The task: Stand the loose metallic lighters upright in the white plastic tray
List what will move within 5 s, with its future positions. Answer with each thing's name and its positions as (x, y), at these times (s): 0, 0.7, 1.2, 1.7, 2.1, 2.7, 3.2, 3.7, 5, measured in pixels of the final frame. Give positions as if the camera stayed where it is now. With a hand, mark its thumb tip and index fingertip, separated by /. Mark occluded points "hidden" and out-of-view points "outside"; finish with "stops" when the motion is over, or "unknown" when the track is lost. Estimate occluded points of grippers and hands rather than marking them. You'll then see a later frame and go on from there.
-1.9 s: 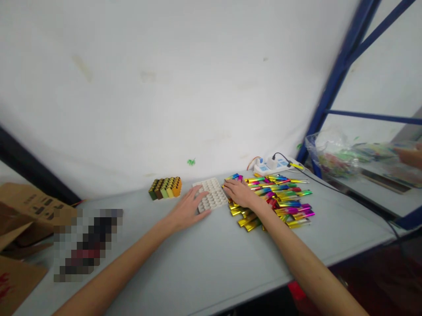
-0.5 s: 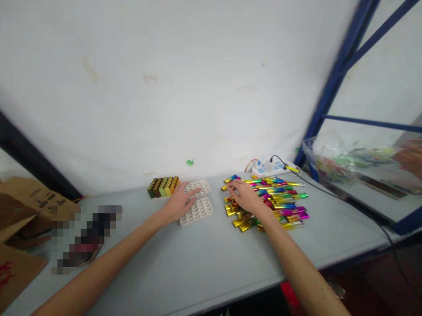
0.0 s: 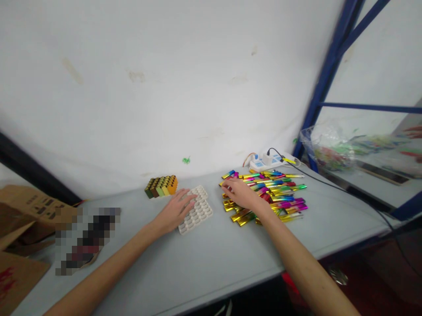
red and gold lighter: hidden hidden hidden hidden (228, 190) (225, 184) (217, 194) (201, 184) (193, 197)
left hand: (193, 203)/(198, 197) (197, 205)/(198, 201) (198, 204)/(200, 200) (199, 204)/(201, 200) (199, 205)/(201, 201) (198, 207)/(195, 193) (200, 209)/(192, 189) (188, 226)/(186, 199) (199, 242)/(200, 214)
right hand: (223, 188)/(222, 190) (223, 188)/(223, 192) (226, 187)/(224, 190) (229, 195)/(225, 194) (224, 192)/(222, 190) (222, 186)/(216, 179) (211, 194)/(212, 195) (194, 187)/(198, 186) (187, 202)/(193, 199)

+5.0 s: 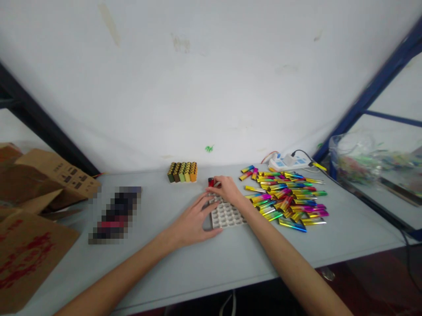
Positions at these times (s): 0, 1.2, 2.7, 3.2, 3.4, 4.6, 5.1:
silver and gold lighter: (251, 189) (238, 177) (220, 184) (216, 183) stops
red and gold lighter: hidden hidden (245, 175) (245, 175) (245, 175) (230, 176) (229, 184)
right hand: (205, 190)/(211, 187) (235, 178)/(233, 175) (217, 187)/(215, 183) (216, 187)/(214, 181) (215, 188)/(212, 179) (230, 180)/(223, 172) (222, 186)/(223, 184)

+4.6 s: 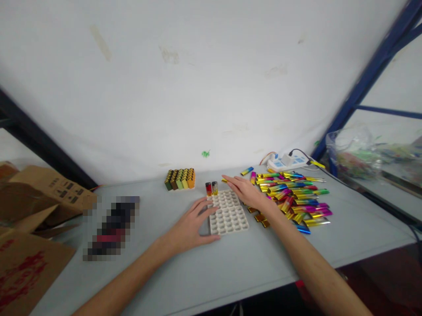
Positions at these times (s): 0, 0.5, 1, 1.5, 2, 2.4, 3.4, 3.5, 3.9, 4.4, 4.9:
red and gold lighter: (228, 180) (227, 188) (226, 186) (222, 187) stops
blue and gold lighter: (247, 171) (247, 171) (247, 171) (247, 171) (246, 172) (243, 178) (228, 183) (229, 183) (227, 185) stops
magenta and gold lighter: (253, 177) (253, 177) (253, 177) (253, 177) (253, 177) (253, 177) (253, 177) (253, 177) (253, 177) (253, 177) (238, 182)
right hand: (229, 184)/(222, 177) (221, 191)/(222, 189) (223, 187)/(221, 184) (221, 189)/(221, 189) (241, 180)/(240, 173) (239, 179)/(238, 176) (225, 185)/(226, 180) (225, 184)/(226, 179) (225, 186)/(223, 181) (248, 180)/(245, 178) (241, 184)/(234, 173)

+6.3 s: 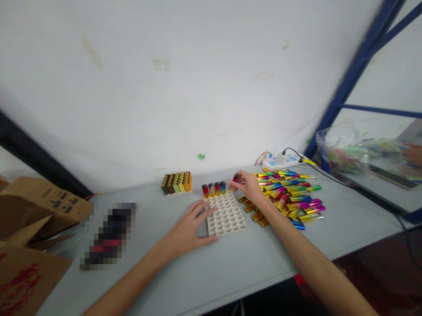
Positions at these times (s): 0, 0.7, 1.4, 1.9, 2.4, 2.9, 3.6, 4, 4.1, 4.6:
green and gold lighter: hidden hidden hidden (252, 180) (240, 189) (245, 177) (224, 183) (213, 193) (213, 193) (209, 195)
right hand: (227, 182)/(234, 183) (222, 188)/(232, 187) (248, 177)/(245, 174) (251, 177)/(248, 173) (233, 176)/(230, 178) (240, 176)/(235, 170) (222, 186)/(223, 181) (213, 193)/(211, 186) (212, 193)/(211, 186) (204, 195)/(212, 192)

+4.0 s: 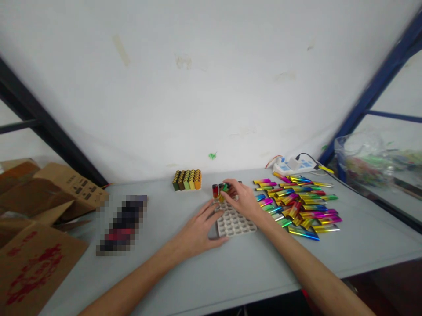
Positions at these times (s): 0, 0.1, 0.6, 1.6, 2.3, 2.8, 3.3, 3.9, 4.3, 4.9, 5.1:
pink and gold lighter: (262, 182) (262, 182) (262, 182) (262, 182) (247, 182) (251, 171) (247, 174) (245, 176) (231, 191) (222, 194) (222, 194)
right hand: (222, 193)/(221, 185) (222, 193)/(221, 185) (213, 194)/(221, 191) (261, 180)/(258, 179) (251, 183)/(252, 183) (256, 169)/(255, 174) (255, 168)/(253, 172) (246, 176)/(246, 175) (230, 194)/(229, 190) (225, 195)/(224, 191) (225, 195)/(222, 191)

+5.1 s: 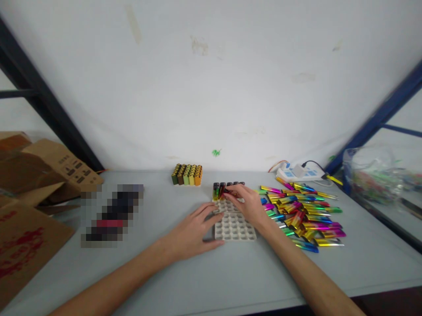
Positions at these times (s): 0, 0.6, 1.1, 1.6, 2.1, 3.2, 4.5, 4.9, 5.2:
green and gold lighter: hidden (258, 191) (256, 191) (259, 178) (245, 187) (232, 192) stops
right hand: (226, 194)/(223, 190) (267, 176)/(263, 174) (252, 191)/(252, 189) (252, 178)/(254, 175) (239, 188)/(238, 185) (230, 194)/(231, 188) (229, 193)/(230, 184) stops

